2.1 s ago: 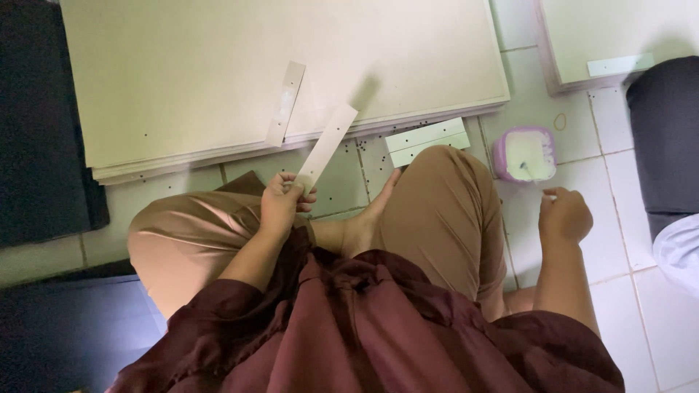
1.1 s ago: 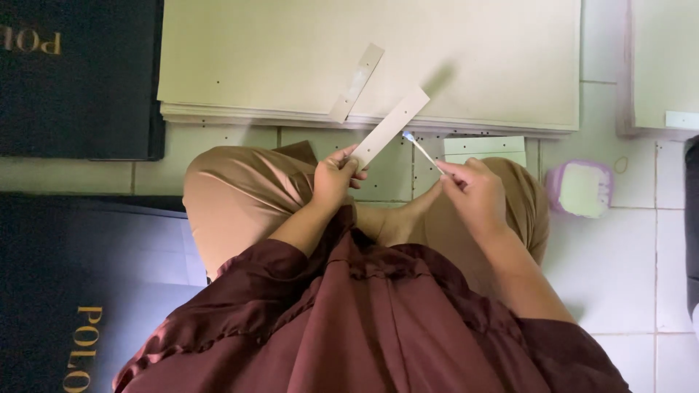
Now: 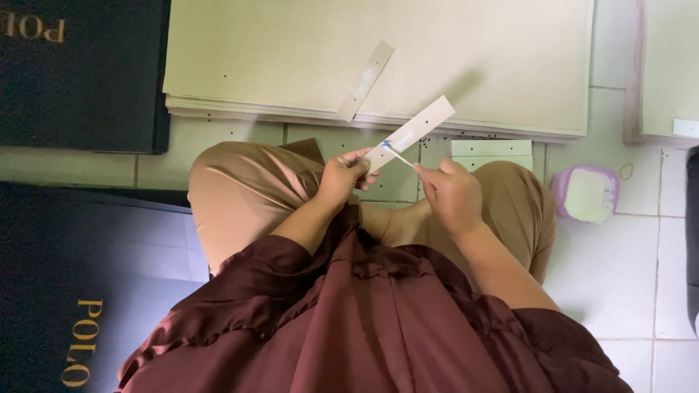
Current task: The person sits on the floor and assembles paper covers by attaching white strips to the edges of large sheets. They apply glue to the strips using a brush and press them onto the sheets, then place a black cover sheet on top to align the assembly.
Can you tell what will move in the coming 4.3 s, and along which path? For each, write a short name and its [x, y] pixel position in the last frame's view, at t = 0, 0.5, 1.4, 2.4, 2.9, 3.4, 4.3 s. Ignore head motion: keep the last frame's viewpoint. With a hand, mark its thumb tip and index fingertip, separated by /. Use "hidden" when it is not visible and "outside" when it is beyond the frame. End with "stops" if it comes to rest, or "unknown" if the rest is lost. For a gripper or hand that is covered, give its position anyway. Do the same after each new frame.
small blue-headed glue brush: [406, 160] [424, 148] [405, 159] [434, 140] [433, 143] [439, 153] [601, 210]
right hand: [426, 173]/[416, 171] [445, 167]/[437, 158] [426, 172]/[414, 165] [450, 160]/[444, 151] [452, 163]/[444, 155] [456, 170]/[450, 165] [608, 229]/[605, 225]

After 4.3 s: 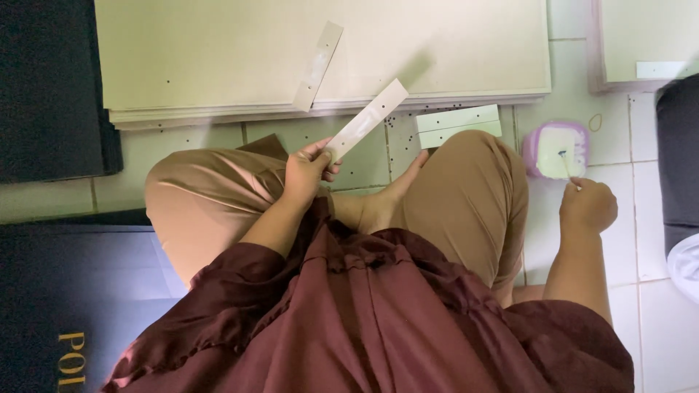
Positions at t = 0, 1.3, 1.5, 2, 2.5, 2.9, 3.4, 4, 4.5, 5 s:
small blue-headed glue brush: [569, 171] [384, 136] [369, 149] [379, 131] [375, 132] [385, 130] [368, 153] [364, 149] [352, 150] [362, 146]
right hand: [578, 190]/[574, 185] [412, 149]/[403, 143] [396, 161]/[390, 157] [405, 149]/[397, 141] [399, 149]/[392, 139] [411, 148]/[401, 137] [395, 166]/[388, 160] [390, 162]/[384, 155] [381, 163]/[373, 156] [390, 161]/[383, 153]

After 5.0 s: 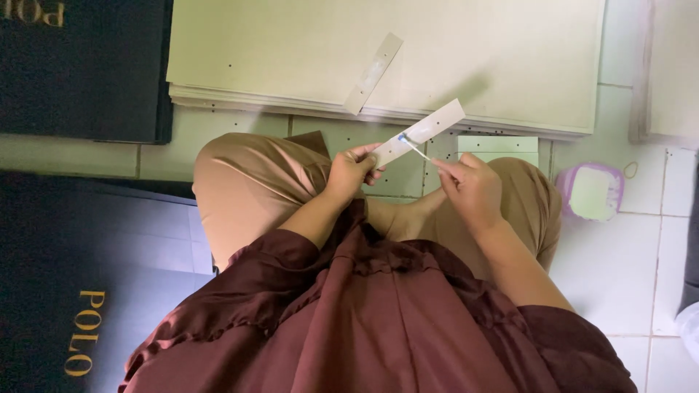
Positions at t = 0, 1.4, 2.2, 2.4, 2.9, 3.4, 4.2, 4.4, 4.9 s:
white cardboard strip with two holes: [416, 134] [408, 125] [381, 149] [372, 153] [410, 143] [365, 143] [349, 61] [362, 47] [360, 51]
small blue-headed glue brush: [421, 152] [611, 211] [589, 216] [589, 216] [589, 216] [589, 216] hidden hidden hidden
large cream paper sheet: [386, 50] [386, 50] [386, 50] [386, 50] [386, 50] [386, 50] [386, 50] outside outside
left hand: [374, 159]/[379, 144] [369, 153]/[372, 154] [328, 158]/[331, 142] [316, 153]/[320, 138] [380, 192]/[359, 142] [324, 156]/[318, 124] [191, 69]/[166, 52] [170, 62]/[159, 58] [171, 48]/[157, 37]
right hand: [439, 171]/[433, 162] [615, 228]/[617, 224] [426, 163]/[427, 126] [417, 165]/[413, 136] [371, 195]/[370, 168] [447, 132]/[455, 103] [381, 93]/[382, 61] [381, 96]/[387, 68] [376, 101]/[381, 74]

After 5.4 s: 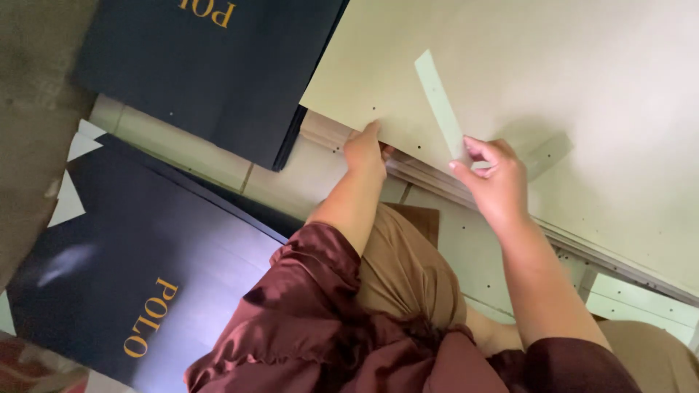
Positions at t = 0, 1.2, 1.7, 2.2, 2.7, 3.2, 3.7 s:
white cardboard strip with two holes: [443, 110] [349, 97] [395, 140] [388, 145] stops
large cream paper sheet: [519, 107] [507, 114] [498, 116] [483, 122] stops
left hand: [375, 122]/[371, 126] [354, 139]/[354, 132] [351, 145]/[355, 138] stops
right hand: [451, 167]/[466, 139] [376, 152]/[379, 132] [419, 174]/[425, 149] [417, 173]/[417, 148] stops

